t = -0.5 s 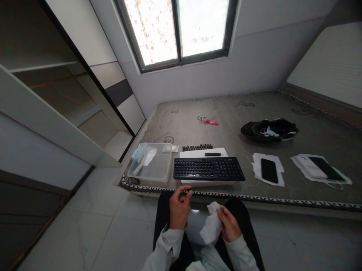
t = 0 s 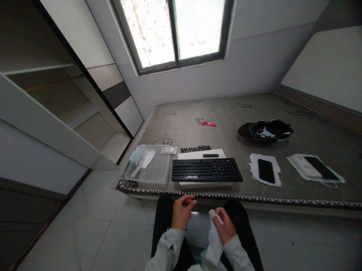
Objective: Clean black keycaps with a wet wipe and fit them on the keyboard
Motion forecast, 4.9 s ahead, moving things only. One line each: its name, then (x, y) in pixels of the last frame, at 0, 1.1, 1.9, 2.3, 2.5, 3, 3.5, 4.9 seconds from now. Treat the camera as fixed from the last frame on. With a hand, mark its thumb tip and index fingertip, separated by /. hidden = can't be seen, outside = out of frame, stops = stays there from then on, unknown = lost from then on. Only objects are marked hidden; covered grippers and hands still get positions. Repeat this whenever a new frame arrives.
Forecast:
white wet wipe: (214, 239) hidden (203, 206) (198, 180) (197, 180) stops
black keycap: (195, 199) (198, 208) (197, 183) (195, 165) (194, 165) (194, 165) (194, 165) hidden
left hand: (196, 201)/(194, 198) (195, 207)/(197, 206) (189, 198)/(191, 197) (184, 202)/(186, 203) (182, 204)/(184, 205) (179, 204)/(181, 205) (179, 205)/(181, 207) (177, 209)/(179, 211)
right hand: (211, 213)/(215, 215) (201, 212)/(198, 206) (197, 183)/(198, 183) (196, 164)/(197, 166) (195, 163)/(196, 166) stops

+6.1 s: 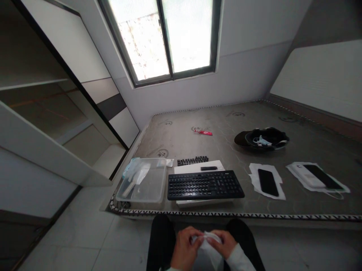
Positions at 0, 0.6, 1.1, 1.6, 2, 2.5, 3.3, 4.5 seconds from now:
white wet wipe: (209, 249) (229, 190) (224, 164) (229, 163) (221, 160) (191, 169) (181, 175) (186, 176)
black keycap: hidden hidden hidden hidden (193, 149) (189, 171) hidden hidden
left hand: (201, 238)/(204, 237) (184, 166)/(189, 161) (196, 153)/(194, 154) (196, 153)/(195, 153) (192, 148)/(192, 149) (188, 170)/(190, 169) (181, 174)/(179, 174) (184, 175)/(185, 172)
right hand: (206, 238)/(206, 242) (231, 184)/(229, 186) (226, 160)/(225, 162) (231, 160)/(231, 162) (222, 156)/(224, 158) (191, 170)/(193, 173) (183, 172)/(178, 171) (188, 174)/(184, 176)

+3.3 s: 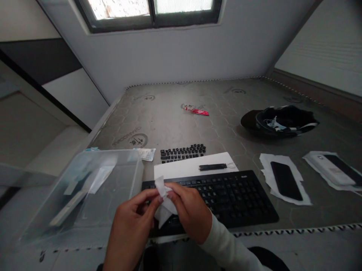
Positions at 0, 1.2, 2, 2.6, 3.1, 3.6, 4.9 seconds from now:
white wet wipe: (165, 200) (174, 201) (180, 199) (182, 194) (182, 198) (193, 194) (204, 188)
black keycap: hidden hidden hidden (174, 193) (170, 196) (173, 187) (190, 191)
left hand: (163, 198)/(160, 191) (170, 200)/(172, 191) (169, 201)/(172, 197) (174, 199)/(171, 190) (172, 201)/(176, 186) (172, 193)/(174, 183) (187, 195)/(187, 191)
right hand: (168, 193)/(157, 190) (179, 196)/(171, 201) (174, 197)/(169, 199) (182, 186)/(173, 187) (178, 199)/(180, 191) (196, 181)/(190, 178) (193, 189)/(192, 187)

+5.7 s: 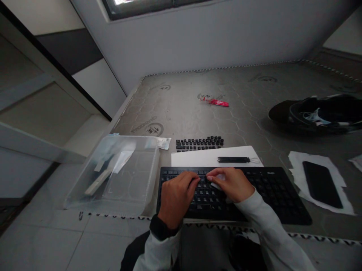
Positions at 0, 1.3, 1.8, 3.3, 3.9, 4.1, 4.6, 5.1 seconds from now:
white wet wipe: (217, 181) (215, 180) (227, 178) (322, 180) outside outside hidden hidden
black keycap: hidden hidden hidden hidden (230, 184) outside hidden hidden
left hand: (197, 180)/(199, 180) (198, 180)/(199, 179) (200, 177)/(200, 177) (210, 128)/(206, 128) (232, 183)/(226, 178) outside unknown
right hand: (209, 176)/(207, 177) (209, 176)/(211, 180) (218, 175)/(218, 177) (323, 161)/(305, 160) outside/(361, 197) outside/(357, 266) unknown

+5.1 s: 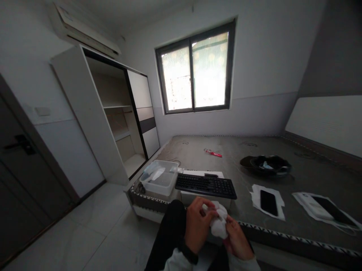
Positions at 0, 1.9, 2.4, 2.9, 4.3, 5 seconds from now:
white wet wipe: (218, 221) hidden hidden (217, 189) (210, 169) (209, 168)
black keycap: hidden hidden hidden hidden (208, 165) (201, 162)
left hand: (214, 213)/(215, 208) (214, 213)/(215, 210) (230, 199)/(232, 198) (214, 175)/(215, 175) (208, 167)/(208, 165) (201, 163)/(201, 162)

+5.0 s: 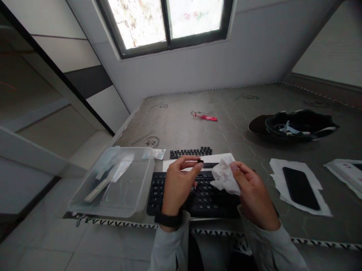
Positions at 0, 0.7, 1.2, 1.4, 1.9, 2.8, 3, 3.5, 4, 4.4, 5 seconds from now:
white wet wipe: (225, 177) (219, 187) (218, 187) (217, 187) (217, 187) (217, 187) (217, 187) (218, 186) (218, 187) (218, 187) (214, 189)
black keycap: (201, 162) (196, 179) (196, 178) (195, 178) (195, 179) hidden hidden hidden hidden hidden hidden
left hand: (201, 166)/(199, 162) (195, 180)/(196, 180) (194, 179)/(195, 179) (194, 179)/(194, 179) (194, 180)/(194, 179) (197, 185)/(197, 179) (197, 185)/(197, 180) (197, 183)/(197, 180) (196, 180)/(196, 180) (196, 180)/(193, 178) (195, 181)/(191, 178)
right hand: (229, 165)/(223, 164) (216, 172)/(217, 181) (215, 172)/(217, 183) (214, 173)/(216, 183) (213, 174)/(215, 183) (214, 174)/(217, 182) (215, 174)/(217, 182) (215, 173)/(217, 182) (214, 174)/(217, 182) (214, 174)/(217, 183) (211, 175)/(213, 184)

